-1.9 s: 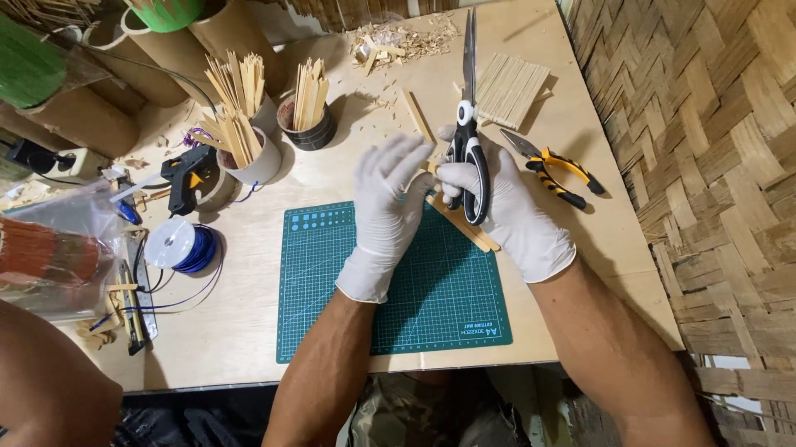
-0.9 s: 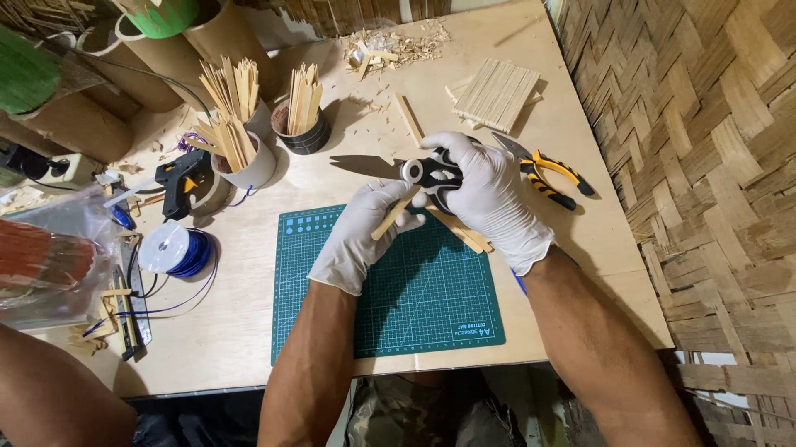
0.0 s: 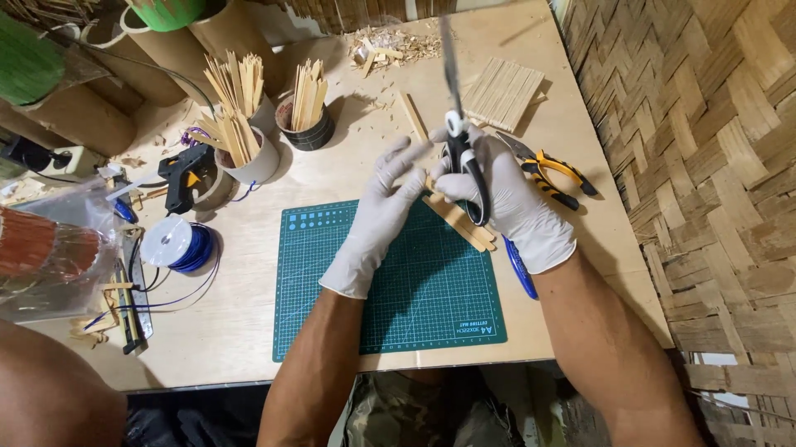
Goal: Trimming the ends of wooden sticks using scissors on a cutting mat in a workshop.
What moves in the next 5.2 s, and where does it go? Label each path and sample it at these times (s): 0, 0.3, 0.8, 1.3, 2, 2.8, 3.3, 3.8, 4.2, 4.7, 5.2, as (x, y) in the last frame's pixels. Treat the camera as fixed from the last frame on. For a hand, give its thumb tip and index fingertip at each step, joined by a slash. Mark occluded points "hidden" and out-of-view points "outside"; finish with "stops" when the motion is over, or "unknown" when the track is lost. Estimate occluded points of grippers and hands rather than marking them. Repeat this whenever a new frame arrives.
black and white scissors: (458, 134) (473, 124) (470, 118) (475, 116) (476, 117) (476, 113) (453, 130) (448, 131) (442, 132) (466, 118) (484, 111)
wooden craft stick: (429, 184) (438, 200) (405, 193) (412, 181) (429, 199) (397, 169) (286, 143) hidden hidden hidden hidden
wooden craft stick: (454, 223) (454, 223) (454, 223) (454, 223) (454, 223) (454, 223) (454, 223) (454, 223) (454, 223) (454, 223) (469, 238)
left hand: (422, 167)/(424, 138) (452, 186)/(451, 170) (410, 169)/(424, 159) (420, 161)/(414, 155) (447, 181)/(441, 173) (393, 150)/(383, 143) (268, 130)/(269, 124) (181, 53)/(187, 50) (203, 78)/(214, 70) (274, 85)/(285, 71) (460, 207)/(487, 196)
right hand: (432, 184)/(432, 139) (447, 161)/(456, 122) (465, 147)/(471, 116) (453, 152)/(460, 119) (437, 161)/(448, 123) (451, 148)/(465, 120) (431, 160)/(452, 150) (439, 158)/(454, 120) (437, 150)/(449, 122) (462, 138)/(470, 111) (463, 138)/(481, 109)

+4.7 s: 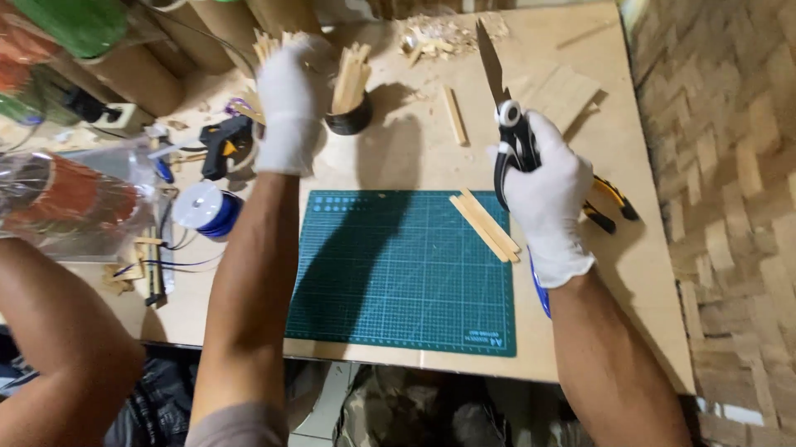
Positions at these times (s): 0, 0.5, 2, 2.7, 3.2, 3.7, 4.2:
black and white scissors: (511, 122) (532, 117) (501, 134) (555, 111) (553, 113) (478, 147) (434, 184)
wooden craft stick: (479, 228) (495, 246) (433, 155) (454, 146) (498, 199) (379, 112) (349, 107)
left hand: (320, 64)/(333, 51) (490, 212)/(520, 204) (433, 134)/(422, 124) (439, 145)/(429, 138) (498, 216)/(492, 216) (410, 125)/(411, 137) (383, 117)/(389, 124)
right hand: (503, 142)/(517, 115) (505, 142)/(530, 114) (464, 173)/(485, 127) (501, 146)/(527, 115) (503, 145)/(528, 108) (453, 180)/(456, 151) (409, 214)/(418, 185)

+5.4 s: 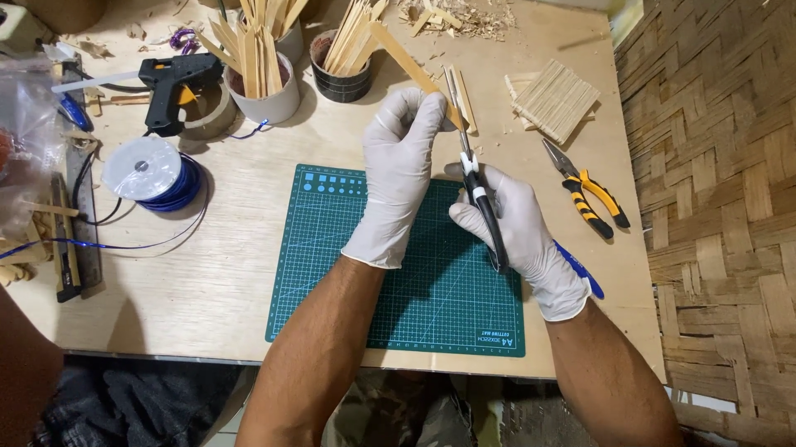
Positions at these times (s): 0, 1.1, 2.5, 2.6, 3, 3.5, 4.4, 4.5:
wooden craft stick: (418, 76) (427, 74) (425, 77) (425, 76) (429, 75) (427, 79) (435, 91) (438, 91)
left hand: (442, 94)/(442, 108) (460, 108)/(464, 129) (458, 116)/(462, 134) (460, 115)/(464, 134) (470, 113)/(472, 132) stops
right hand: (443, 205)/(454, 197) (452, 199)/(455, 169) (449, 194)/(451, 170) (454, 195)/(453, 164) (452, 200)/(463, 167) (453, 201)/(463, 168) (468, 202)/(479, 165) (468, 200)/(481, 162)

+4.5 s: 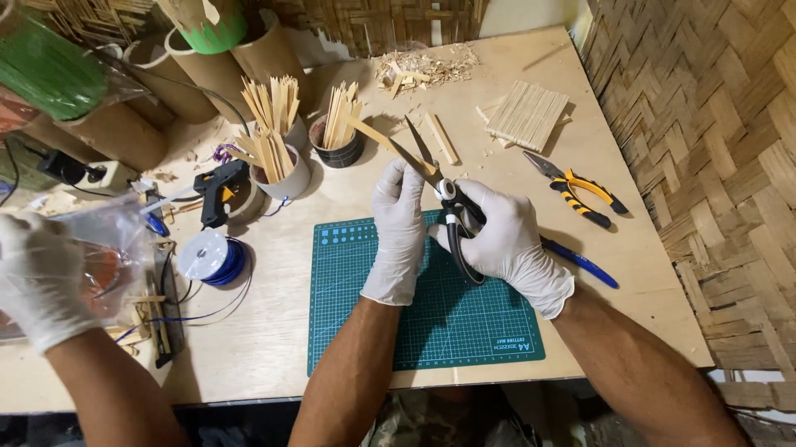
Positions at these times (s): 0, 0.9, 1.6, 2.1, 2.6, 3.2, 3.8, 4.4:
black and white scissors: (446, 195) (448, 193) (448, 197) (446, 197) (447, 196) (447, 195) (467, 177) (481, 157)
wooden craft stick: (392, 145) (386, 142) (397, 148) (392, 149) (399, 153) (394, 151) (374, 150) (398, 146)
left hand: (423, 155)/(430, 168) (417, 150)/(417, 166) (418, 159)/(423, 175) (408, 161)/(408, 181) (406, 163)/(406, 184) (405, 160)/(406, 185) (397, 153)/(402, 163) (424, 160)/(425, 167)
right hand: (442, 223)/(444, 189) (434, 223)/(445, 208) (432, 227)/(434, 205) (436, 228)/(439, 214) (437, 228)/(442, 213) (439, 228)/(440, 213) (444, 210)/(458, 174) (464, 182)/(483, 167)

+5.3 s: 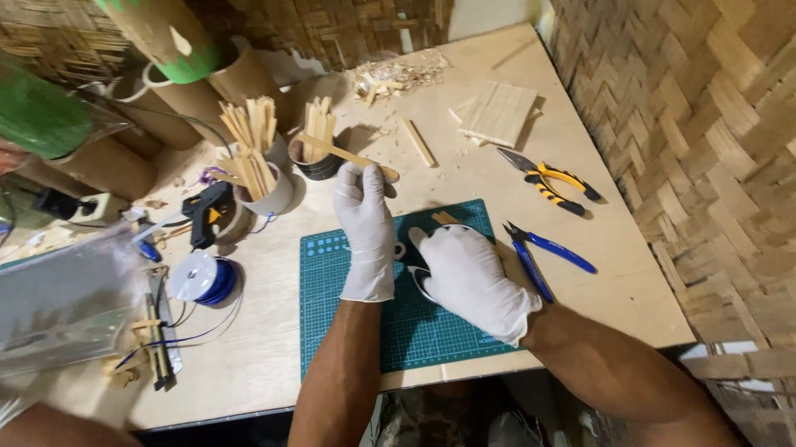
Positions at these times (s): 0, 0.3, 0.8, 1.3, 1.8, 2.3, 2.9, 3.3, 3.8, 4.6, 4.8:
black and white scissors: (403, 252) (404, 262) (436, 243) (490, 129) (496, 137) (495, 142) (490, 142) (497, 137) (501, 133) (501, 131) (470, 159)
wooden craft stick: (348, 156) (350, 155) (332, 158) (438, 208) (470, 225) (423, 190) (411, 211) stops
wooden craft stick: (442, 221) (442, 221) (442, 221) (442, 221) (442, 221) (442, 221) (473, 242) (459, 248) (442, 256) stops
wooden craft stick: (450, 219) (450, 219) (450, 219) (450, 219) (450, 219) (450, 219) (450, 219) (450, 219) (450, 219) (408, 153) (359, 158)
left hand: (373, 162)/(378, 170) (375, 161)/(379, 170) (363, 158)/(368, 166) (421, 181)/(431, 182) (445, 189)/(458, 195) (425, 211)/(420, 200) (460, 225)/(465, 215) (427, 202)/(447, 206) (429, 228)/(441, 228) (412, 180)/(409, 170) (402, 168)/(402, 180)
right hand: (418, 273)/(430, 257) (417, 285)/(429, 266) (439, 271)/(448, 262) (477, 164)/(467, 146) (479, 169)/(477, 158) (492, 168)/(497, 146) (480, 173)/(493, 144) (484, 169)/(502, 135) (488, 165)/(501, 134) (484, 157)/(495, 139) (460, 191)/(460, 180)

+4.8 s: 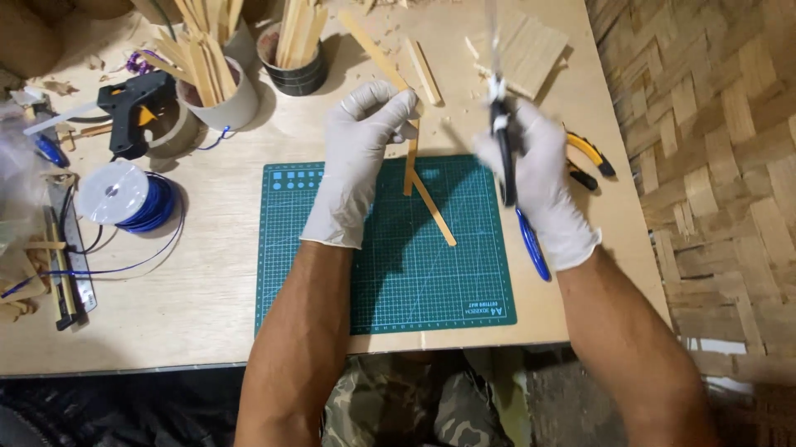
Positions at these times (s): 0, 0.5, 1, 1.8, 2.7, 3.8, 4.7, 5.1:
black and white scissors: (499, 99) (447, 144) stops
wooden craft stick: (378, 60) (356, 57) (363, 54) (371, 61) (372, 66) (371, 68) stops
left hand: (417, 94)/(413, 109) (401, 77)/(400, 90) (408, 81)/(407, 92) (413, 83)/(411, 95) (413, 90)/(422, 112) stops
right hand: (477, 138)/(479, 124) (431, 177)/(432, 146) (430, 182)/(427, 157) (433, 186)/(430, 155) (426, 181)/(424, 143) (430, 184)/(429, 161) (433, 185)/(438, 153) (431, 184)/(439, 157)

